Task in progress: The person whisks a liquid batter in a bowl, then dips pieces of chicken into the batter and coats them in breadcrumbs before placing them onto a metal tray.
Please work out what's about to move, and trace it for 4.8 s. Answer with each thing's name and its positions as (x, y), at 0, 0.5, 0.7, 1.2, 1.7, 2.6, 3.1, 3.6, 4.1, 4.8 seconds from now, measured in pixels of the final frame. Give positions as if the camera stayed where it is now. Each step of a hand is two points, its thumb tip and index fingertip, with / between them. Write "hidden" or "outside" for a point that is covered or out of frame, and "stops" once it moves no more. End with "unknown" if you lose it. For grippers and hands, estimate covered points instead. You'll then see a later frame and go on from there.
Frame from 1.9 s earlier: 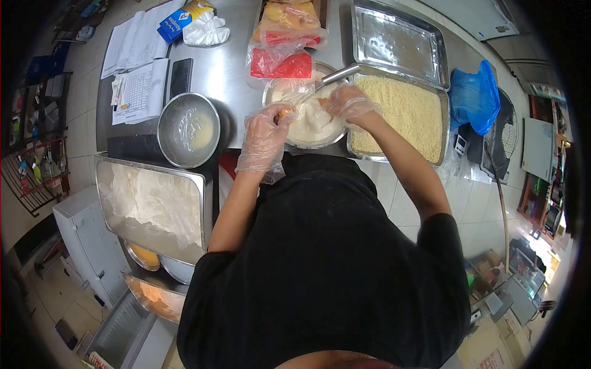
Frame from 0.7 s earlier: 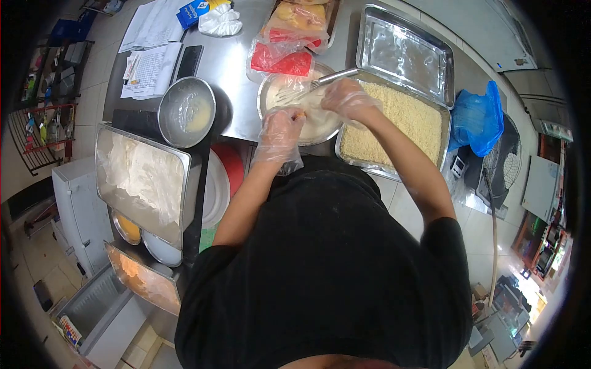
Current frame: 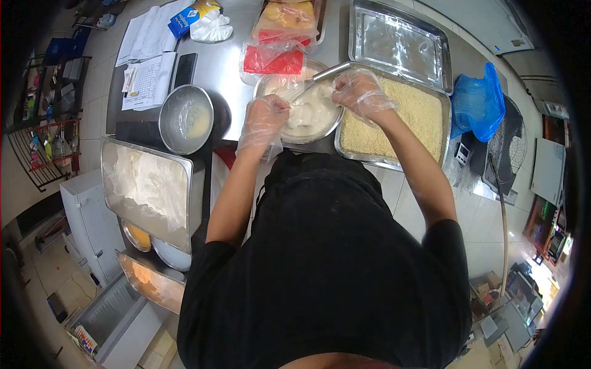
chicken piece: (326, 91) (312, 100) (312, 97) (304, 88) (302, 92) (299, 92) (300, 89) (306, 96) (390, 117) (389, 126)
chicken piece: (297, 114) (291, 117) (293, 115) (273, 100) (278, 100) (275, 98) (272, 96) (278, 102) (277, 107) (291, 105)
left hand: (289, 111)/(287, 108) (288, 115)/(286, 113) (286, 113)/(286, 109) (273, 100)/(272, 93) (276, 101)/(272, 96) (273, 97)/(271, 94) (267, 96)/(265, 91) (267, 100)/(266, 96) (266, 104)/(263, 101) (281, 102)/(279, 98)
right hand: (335, 96)/(340, 90) (320, 105)/(325, 100) (321, 104)/(325, 98) (313, 87)/(318, 81) (308, 94)/(316, 89) (303, 93)/(313, 88) (305, 90)/(316, 87) (314, 99)/(322, 96) (415, 112)/(419, 105) (403, 148)/(415, 125)

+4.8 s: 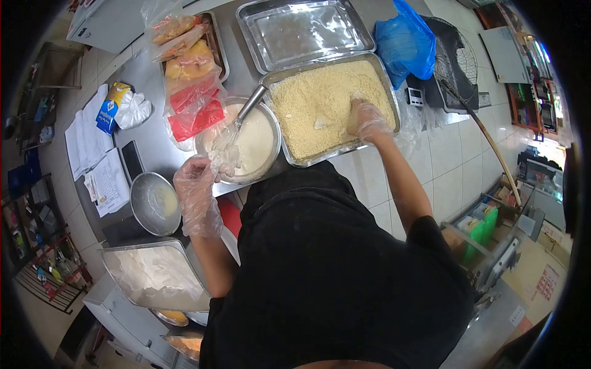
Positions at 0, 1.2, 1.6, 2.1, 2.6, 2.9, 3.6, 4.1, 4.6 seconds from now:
chicken piece: (329, 115) hidden (333, 110) (340, 109) (341, 105) (341, 102) (342, 97) (349, 104) (359, 89)
chicken piece: (224, 161) (225, 146) (225, 147) (221, 152) (217, 154) (220, 152) (220, 152) (212, 158) (207, 160)
left hand: (214, 163)/(211, 160) (215, 150)/(212, 149) (216, 152)/(213, 150) (215, 153)/(211, 152) (212, 156)/(206, 155) (211, 155)/(205, 153) (213, 153)/(206, 153) (205, 157)/(200, 157) (197, 163)/(194, 162)
right hand: (352, 129)/(353, 100) (320, 96)/(333, 76) (327, 102)/(341, 99) (350, 116)/(360, 96) (348, 128)/(361, 102) (361, 109)/(365, 90) (346, 97)/(355, 77) (361, 107)/(361, 83) (376, 94)/(382, 59)

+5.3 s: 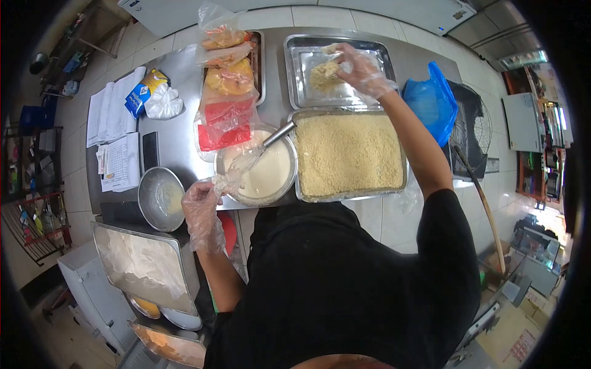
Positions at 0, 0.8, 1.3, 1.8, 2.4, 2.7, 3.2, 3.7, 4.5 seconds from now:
chicken piece: (324, 76) (302, 60) stops
chicken piece: (227, 182) (231, 183) (229, 180) (224, 180) (329, 159) (339, 147) (339, 147) (339, 147) hidden
left hand: (220, 185)/(216, 185) (223, 184)/(220, 184) (221, 184)/(218, 182) (219, 181)/(217, 180) (337, 159)/(332, 154) (314, 151)/(315, 135) (260, 175)/(253, 162) (257, 182)/(253, 170) (261, 179)/(259, 169)
right hand: (337, 72)/(336, 48) (305, 55)/(304, 48) (339, 154)/(339, 138) (364, 156)/(370, 134) (388, 162)/(400, 144) (381, 158)/(385, 132) (367, 169)/(375, 147) (370, 157)/(373, 140) (327, 154)/(320, 135)

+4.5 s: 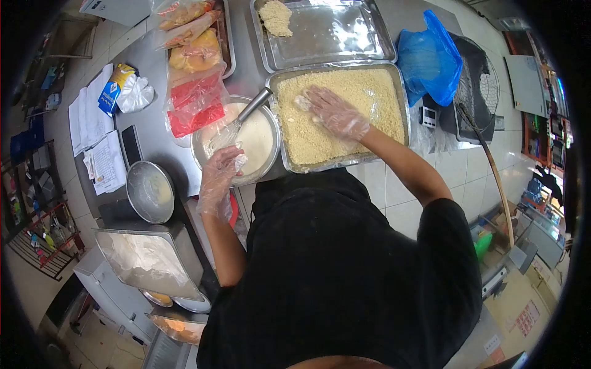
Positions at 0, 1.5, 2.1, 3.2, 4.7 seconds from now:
chicken piece: hidden (343, 103) hidden (356, 116) (297, 10)
left hand: (238, 159)/(236, 147) (233, 155)/(230, 144) (229, 155)/(230, 145) (221, 159)/(223, 150) (219, 191)/(217, 182)
right hand: (313, 120)/(302, 98) (359, 123)/(364, 104) (321, 114)/(328, 87) (367, 118)/(374, 93) outside

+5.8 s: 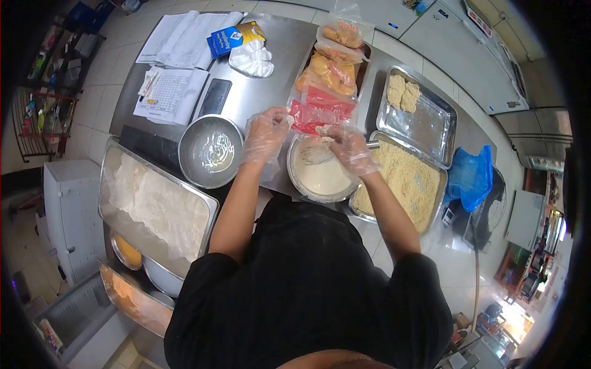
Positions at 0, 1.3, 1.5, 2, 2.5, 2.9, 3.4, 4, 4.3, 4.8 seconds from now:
clear plastic bag with red label: (320, 111) (331, 95) (333, 95) (323, 90) (317, 77) (328, 79) (313, 105) (311, 122) stops
chicken piece: hidden hidden hidden hidden hidden hidden hidden hidden (347, 110) (360, 159)
left hand: (289, 121)/(283, 112) (320, 84)/(314, 79) (317, 78)/(314, 75) (327, 67)/(327, 63) (334, 44)/(339, 42) (352, 39)/(357, 40) (331, 79)/(332, 79) (318, 80)/(318, 80) (309, 89)/(306, 83) (348, 161)/(350, 153)
right hand: (330, 142)/(323, 130) (319, 100)/(318, 92) (317, 91)/(315, 82) (323, 87)/(323, 73) (332, 77)/(333, 71) (344, 58)/(346, 51) (322, 94)/(323, 85) (319, 104)/(319, 92) (345, 121)/(350, 109) (356, 161)/(357, 156)

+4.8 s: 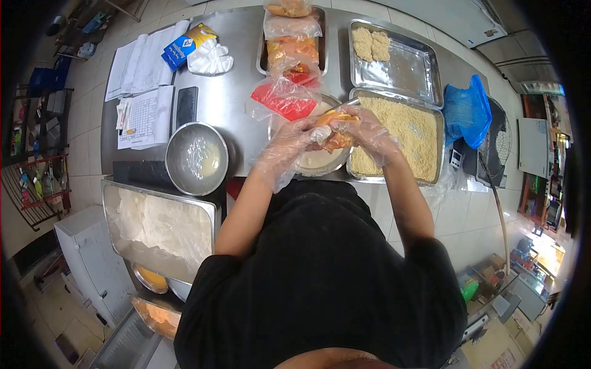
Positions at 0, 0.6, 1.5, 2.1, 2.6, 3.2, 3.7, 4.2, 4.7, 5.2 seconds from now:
chicken piece: (338, 120) (333, 139) (337, 134) (341, 132) (312, 155) (323, 146) (333, 138) (352, 131) (355, 128) (344, 132)
chicken piece: (334, 140) (307, 149) (313, 152) (303, 155) (284, 149) (287, 152) (308, 145) (322, 149) (325, 156) (313, 154)
left hand: (324, 126)/(327, 117) (306, 135)/(303, 126) (318, 128)/(319, 125) (312, 156)/(306, 141) (294, 153)/(279, 131) (295, 158)/(285, 140) (311, 153)/(305, 146) (328, 152)/(325, 149) (320, 150)/(317, 147) (311, 153)/(308, 151)
right hand: (333, 124)/(335, 118) (340, 144)/(329, 122) (348, 139)/(341, 130) (355, 129)/(352, 123) (319, 153)/(316, 150) (327, 137)/(329, 139) (343, 129)/(343, 127) (361, 128)/(358, 122) (364, 127)/(360, 122) (349, 130)/(350, 127)

